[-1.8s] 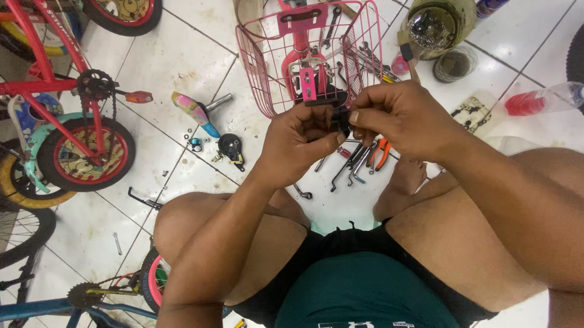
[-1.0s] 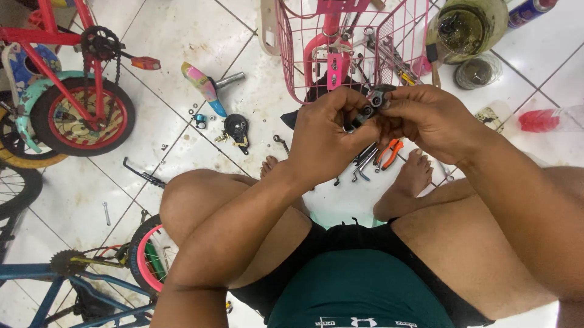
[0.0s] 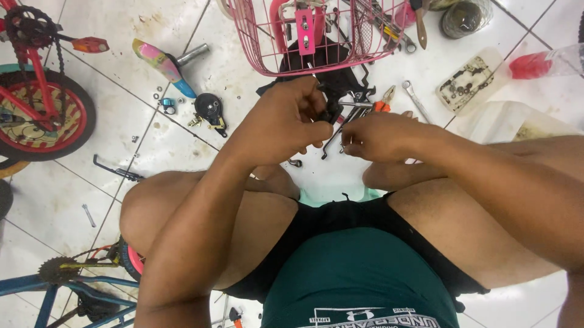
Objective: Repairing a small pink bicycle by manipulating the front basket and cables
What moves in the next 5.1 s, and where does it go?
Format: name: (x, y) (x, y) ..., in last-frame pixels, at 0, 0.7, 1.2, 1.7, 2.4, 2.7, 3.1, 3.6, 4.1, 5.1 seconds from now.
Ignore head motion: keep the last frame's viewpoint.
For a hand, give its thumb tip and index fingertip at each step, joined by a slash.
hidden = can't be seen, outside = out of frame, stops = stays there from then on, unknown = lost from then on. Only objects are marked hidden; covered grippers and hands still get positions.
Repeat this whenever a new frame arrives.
black reflector with ring clamp: (329, 108) (322, 60) (316, 39) (336, 60) hidden hidden hidden hidden hidden (358, 76)
red-handled screwdriver: hidden hidden (417, 57) (409, 55) (428, 9) hidden hidden hidden hidden (434, 64)
left hand: (330, 132)/(322, 118) (329, 99)/(323, 77) (328, 77)/(313, 25) (329, 84)/(317, 60) (295, 45)/(292, 42) (282, 12)/(279, 14) (248, 3)/(244, 8) (268, 20)/(259, 16) (274, 30)/(266, 29) (339, 85)/(358, 62)
right hand: (346, 147)/(348, 146) (328, 134)/(331, 132) (379, 101)/(393, 70) (361, 65)/(355, 40) (393, 15)/(378, 13) (365, 36)/(338, 23) (351, 30)/(349, 40) (339, 26)/(338, 22) (335, 11)/outside (382, 80)/(379, 26)

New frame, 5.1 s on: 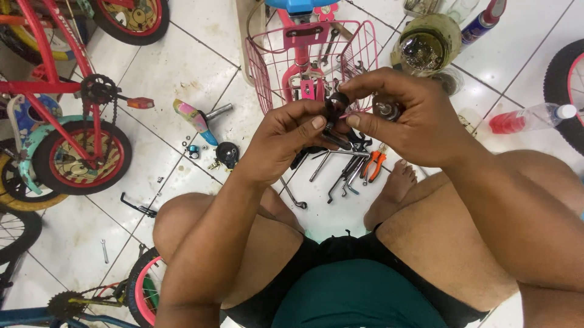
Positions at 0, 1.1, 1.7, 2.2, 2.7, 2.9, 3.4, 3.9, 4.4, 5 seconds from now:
black reflector with ring clamp: (336, 117) (312, 98) (313, 98) (315, 95) (314, 97) (304, 97) (301, 93) (305, 96) (304, 94) (312, 94)
red-handled screwdriver: (386, 109) (370, 114) (381, 94) (375, 96) (369, 104) (360, 104) (343, 107) (344, 108) (336, 105) (347, 115)
left hand: (323, 123)/(338, 109) (304, 114)/(302, 95) (322, 126)/(308, 100) (316, 118)/(308, 91) (306, 110)/(308, 90) (297, 105)/(304, 92) (295, 100)/(293, 85) (295, 99)/(292, 93) (295, 99)/(291, 94) (303, 105)/(297, 98)
right hand: (352, 119)/(346, 86) (338, 125)/(334, 107) (349, 97)/(345, 99) (343, 101)/(343, 105) (335, 112)/(336, 108) (344, 120)/(353, 90) (336, 123)/(332, 91) (336, 118)/(330, 100) (340, 107)/(327, 99) (341, 96)/(340, 133)

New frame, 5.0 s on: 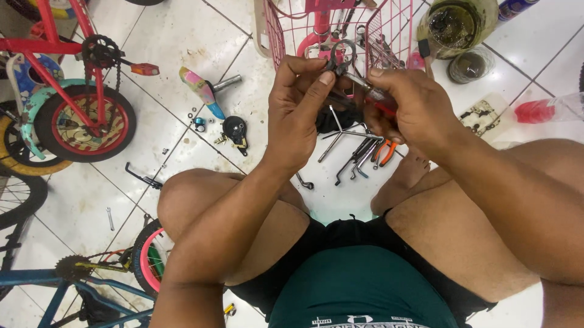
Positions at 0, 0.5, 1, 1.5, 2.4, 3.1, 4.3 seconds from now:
black reflector with ring clamp: (340, 66) (335, 67) (328, 63) stops
red-handled screwdriver: (376, 93) (376, 82) (370, 83) stops
left hand: (329, 78)/(322, 70) (324, 76)/(320, 70) (317, 75)/(312, 69) (319, 72)/(312, 68) stops
right hand: (371, 71)/(366, 112) (357, 86)/(374, 82) (347, 92)/(378, 80) (348, 93)/(368, 78) (353, 90)/(372, 77) (378, 56)/(359, 72) (350, 92)/(364, 62)

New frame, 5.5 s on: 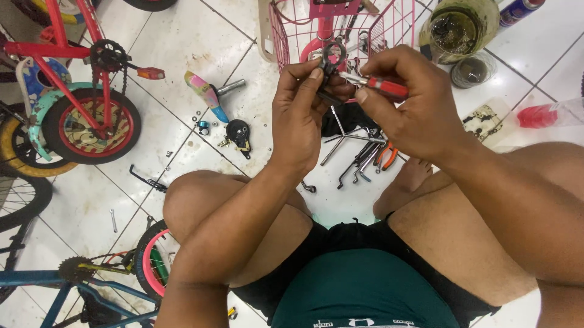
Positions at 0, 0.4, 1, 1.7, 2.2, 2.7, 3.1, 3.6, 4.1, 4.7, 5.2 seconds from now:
black reflector with ring clamp: (331, 68) (336, 77) (352, 79) (358, 81) stops
red-handled screwdriver: (373, 83) (375, 93) (389, 114) (402, 135) (406, 136) (408, 133) (403, 136) (403, 133) (402, 134) (401, 135) (396, 133)
left hand: (318, 75)/(319, 67) (323, 78)/(324, 74) (333, 89)/(339, 83) (340, 94)/(343, 86) stops
right hand: (362, 91)/(367, 71) (373, 79)/(387, 54) (353, 91)/(357, 98) (358, 96)/(360, 99) (358, 105)/(360, 103) (362, 102)/(359, 100) (360, 99)/(357, 97) (356, 94)/(363, 102) (358, 99)/(356, 104) (356, 106)/(363, 96) (350, 99)/(354, 93)

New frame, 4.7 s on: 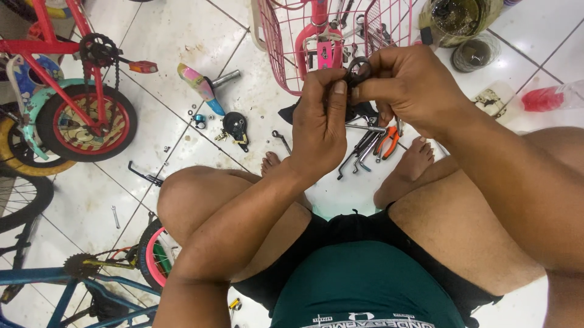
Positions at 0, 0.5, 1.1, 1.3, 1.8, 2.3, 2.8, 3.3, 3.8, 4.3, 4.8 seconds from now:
black reflector with ring clamp: (358, 74) (354, 71) (365, 82) (369, 83) (366, 76) (360, 62) (348, 84) (355, 78) (356, 57) (360, 53) (358, 43)
left hand: (338, 86)/(342, 76) (336, 85)/(338, 73) (356, 101)/(352, 83) (361, 102)/(356, 86) (357, 98)/(349, 78) (346, 86)/(341, 67) (335, 75)/(342, 68) (345, 75)/(350, 64) (348, 76)/(345, 72) (352, 69)/(347, 60) (352, 61)/(350, 49)
right hand: (352, 95)/(358, 85) (345, 88)/(349, 81) (360, 87)/(369, 67) (387, 99)/(355, 74) (364, 83)/(360, 74) (356, 84)/(357, 72) (354, 81)/(362, 82) (353, 78)/(358, 81) (363, 70)/(354, 66) (368, 61)/(365, 52) (362, 62)/(360, 51)

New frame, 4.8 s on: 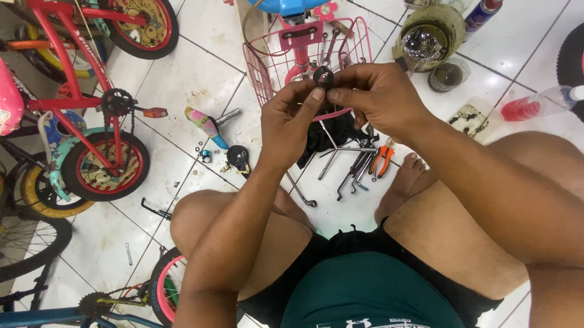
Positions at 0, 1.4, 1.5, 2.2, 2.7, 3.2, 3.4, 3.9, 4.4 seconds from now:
black reflector with ring clamp: (323, 80) (345, 72) (347, 75) (373, 3) outside outside outside outside (322, 10)
left hand: (320, 94)/(319, 85) (341, 81)/(343, 75) (341, 85)/(343, 80) (315, 6)/(320, 1) outside outside outside outside (313, 18)/(318, 21)
right hand: (328, 94)/(327, 86) (351, 79)/(358, 89) (353, 82)/(365, 92) outside/(382, 18) outside outside outside outside/(357, 12) (333, 7)/(333, 21)

